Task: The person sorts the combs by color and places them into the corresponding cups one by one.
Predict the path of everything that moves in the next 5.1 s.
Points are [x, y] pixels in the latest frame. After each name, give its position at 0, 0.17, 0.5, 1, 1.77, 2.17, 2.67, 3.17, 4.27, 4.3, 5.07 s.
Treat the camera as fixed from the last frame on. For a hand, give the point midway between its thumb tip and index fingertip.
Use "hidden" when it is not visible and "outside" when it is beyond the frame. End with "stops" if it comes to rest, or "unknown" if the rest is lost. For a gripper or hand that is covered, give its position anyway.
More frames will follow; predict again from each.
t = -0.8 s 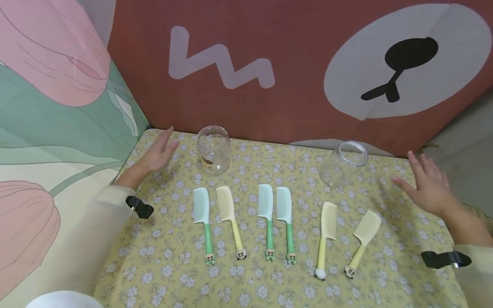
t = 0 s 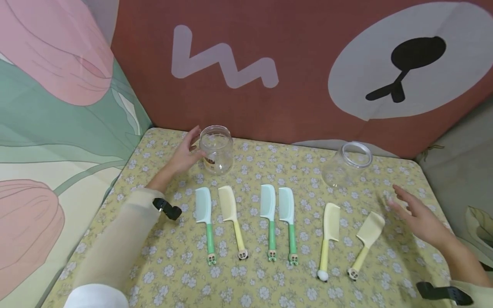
yellow comb with cartoon handle: [367, 245] [367, 245] [367, 245] [367, 245] [370, 247] [373, 245] [372, 238] [377, 227] [359, 175] [358, 173] [320, 134]
left hand: [204, 137] [207, 139] [209, 141] [215, 144] [216, 146] stops
right hand: [395, 194] [388, 203] [382, 216] [374, 223] [380, 225] [383, 220] [382, 206] [391, 194] [386, 143] [384, 142] [343, 98]

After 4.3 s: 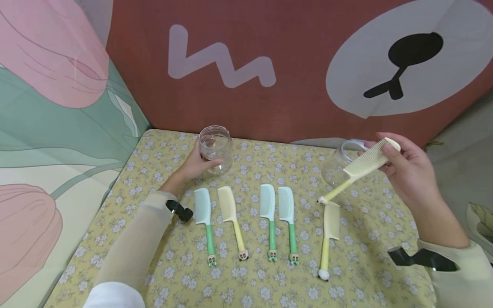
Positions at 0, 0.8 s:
yellow comb with cartoon handle: [357, 172] [319, 133]
right hand: [383, 140] [341, 96]

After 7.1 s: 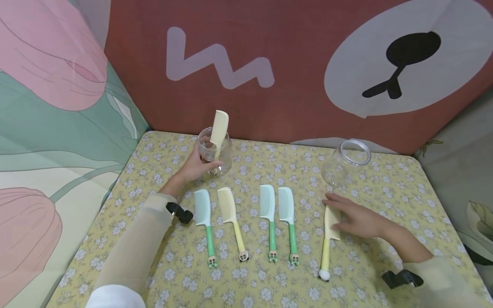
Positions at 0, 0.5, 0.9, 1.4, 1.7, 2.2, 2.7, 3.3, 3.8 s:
yellow comb with white-tipped handle: [328, 239] [335, 238] [341, 237] [345, 229] [343, 225] [339, 218] [335, 191] [306, 161] [280, 140]
right hand: [328, 214] [345, 223] [363, 218] [364, 202] [363, 194] [355, 186] [350, 162] [318, 130] [290, 103]

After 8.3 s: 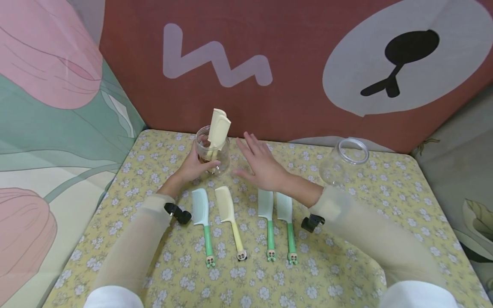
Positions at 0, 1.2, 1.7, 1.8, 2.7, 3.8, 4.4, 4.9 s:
yellow comb with panda handle: [232, 222] [232, 222] [232, 222] [232, 222] [238, 221] [241, 219] [246, 211] [256, 189]
right hand: [237, 155] [221, 194] [220, 199] [221, 199] [227, 193] [232, 185] [236, 176] [253, 153]

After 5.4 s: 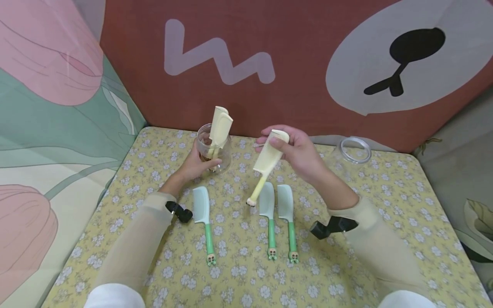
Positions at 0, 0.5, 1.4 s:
yellow comb with panda handle: [265, 169] [264, 146] [245, 108]
right hand: [266, 137] [270, 111] [253, 69]

